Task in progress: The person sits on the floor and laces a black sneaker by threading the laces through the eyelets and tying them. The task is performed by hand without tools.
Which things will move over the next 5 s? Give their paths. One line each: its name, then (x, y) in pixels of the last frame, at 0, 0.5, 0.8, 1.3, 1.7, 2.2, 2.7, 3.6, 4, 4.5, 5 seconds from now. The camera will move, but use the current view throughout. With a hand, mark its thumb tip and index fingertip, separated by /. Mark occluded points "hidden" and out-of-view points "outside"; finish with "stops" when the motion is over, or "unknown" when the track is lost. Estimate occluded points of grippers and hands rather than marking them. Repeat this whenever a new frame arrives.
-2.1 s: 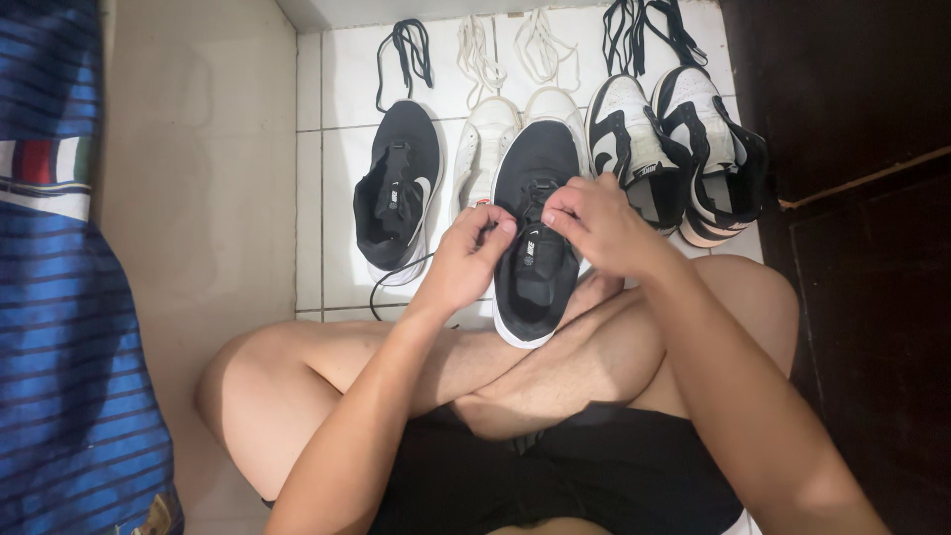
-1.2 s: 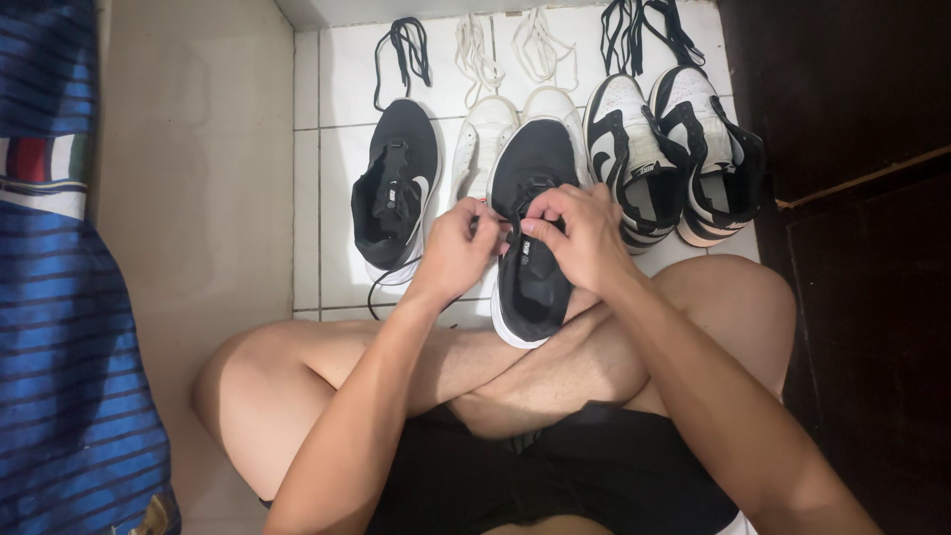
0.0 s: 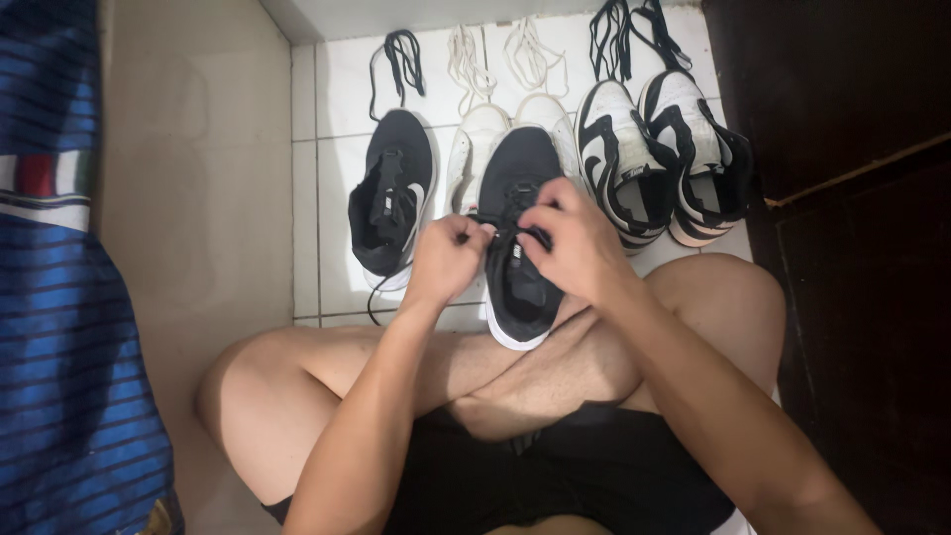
black sneaker with white sole: (522, 236) (519, 242) (520, 263) (520, 263) (520, 263) (520, 263) (527, 236) stops
black shoelace: (502, 220) (487, 186) (562, 224) (520, 262) (491, 236) (531, 224) (552, 218) (519, 219) (542, 225) stops
left hand: (484, 227)/(479, 238) (507, 147)/(502, 117) (587, 209)/(613, 190) (519, 284)/(529, 273) (442, 253)/(440, 243) (514, 268)/(511, 259) (523, 246)/(526, 223) outside (524, 236)/(526, 234) (536, 239)/(533, 234) (543, 236)/(540, 231)
right hand: (525, 239)/(526, 220) (534, 261)/(548, 194) (586, 259)/(576, 193) (533, 355)/(529, 331) (656, 355)/(632, 354) (585, 223)/(585, 217) (558, 234)/(560, 221) (550, 206)/(574, 167) (550, 243)/(557, 229) (562, 237)/(556, 231) (560, 244)/(558, 230)

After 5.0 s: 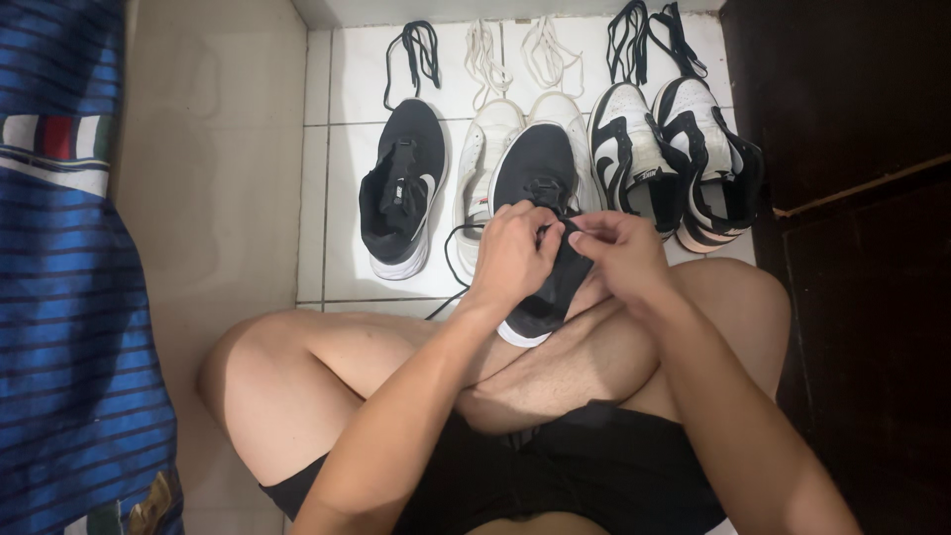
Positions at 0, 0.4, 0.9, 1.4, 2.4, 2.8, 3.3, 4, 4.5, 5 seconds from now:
black sneaker with white sole: (538, 233) (539, 233) (527, 232) (528, 236) (499, 230) (511, 234) (519, 234) (521, 232) (522, 210) (534, 216)
black shoelace: (557, 217) (566, 220) (579, 231) (596, 245) (507, 225) (513, 219) (519, 218) (523, 221) (516, 208) (530, 217)
left hand: (560, 229)/(557, 223) (555, 246)/(559, 230) (489, 256)/(494, 202) (504, 259)/(499, 233) (472, 261)/(461, 246) (482, 282)/(484, 232) (491, 274)/(492, 256) (502, 274)/(480, 241) (480, 275)/(458, 256) (492, 340)/(487, 295)
right hand: (575, 238)/(573, 224) (587, 221)/(582, 222) unknown

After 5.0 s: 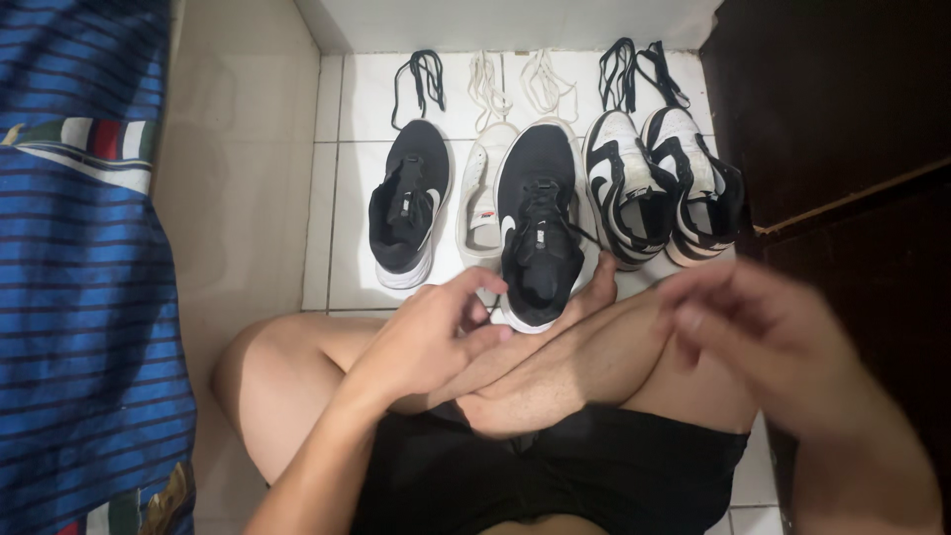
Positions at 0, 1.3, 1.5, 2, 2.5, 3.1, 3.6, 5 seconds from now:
black sneaker with white sole: (538, 226) (538, 226) (538, 226) (538, 226) (537, 212) (558, 223) (560, 228) (567, 234)
black shoelace: (541, 215) (545, 213) (544, 214) (539, 211) (538, 219) (566, 249) (569, 254) (573, 262)
left hand: (504, 332)/(498, 291) (506, 340)/(513, 321) (515, 326)/(512, 315) (534, 276)/(520, 262) (541, 262)/(534, 250) (552, 296)/(545, 292) (548, 304)/(536, 306) (552, 306)/(541, 292)
right hand: (688, 325)/(666, 299) (632, 317)/(664, 279) (624, 327)/(674, 254) (569, 272)/(568, 262) (562, 245)/(562, 235) (580, 276)/(581, 265) (570, 287)/(570, 276) (568, 281)/(561, 277)

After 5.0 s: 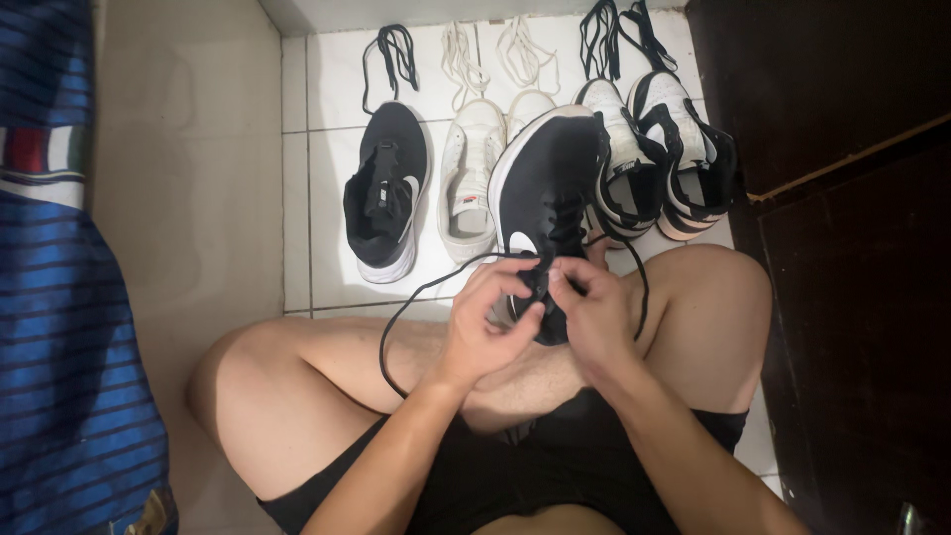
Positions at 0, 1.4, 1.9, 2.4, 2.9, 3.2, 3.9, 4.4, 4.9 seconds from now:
black sneaker with white sole: (547, 223) (520, 214) stops
black shoelace: (554, 253) (456, 221) (459, 231) (459, 224) (502, 206) (506, 208) (514, 211) stops
left hand: (534, 300)/(522, 286) (219, 247)/(232, 206) (127, 298)/(150, 264) (300, 328)/(309, 292) (471, 226)/(482, 209) (461, 223)/(471, 209) (508, 235)/(495, 217) (517, 237)/(508, 221) (482, 228)/(502, 216)
right hand: (552, 271)/(545, 265) (568, 267)/(550, 241) (559, 234)/(567, 191) (550, 231)/(556, 201) (554, 231)/(552, 200) (562, 234)/(551, 203) (526, 227)/(520, 217) (531, 215)/(527, 216) (519, 228)/(525, 217)

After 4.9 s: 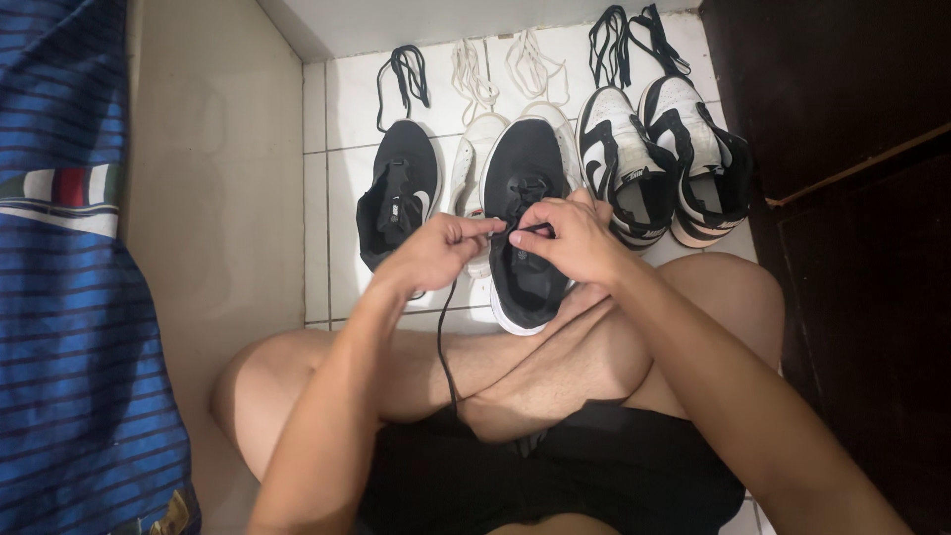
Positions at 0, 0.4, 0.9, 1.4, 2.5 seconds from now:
black shoelace: (513, 226) (509, 221) (504, 222) (495, 222) (475, 242)
left hand: (482, 243)/(502, 231) (493, 233)/(488, 236) (483, 227)/(482, 235) (477, 202)/(472, 212) (530, 284)/(459, 276)
right hand: (518, 242)/(525, 231) (538, 242)/(537, 209) (550, 233)/(546, 210) (552, 243)/(528, 214) (520, 258)/(515, 219)

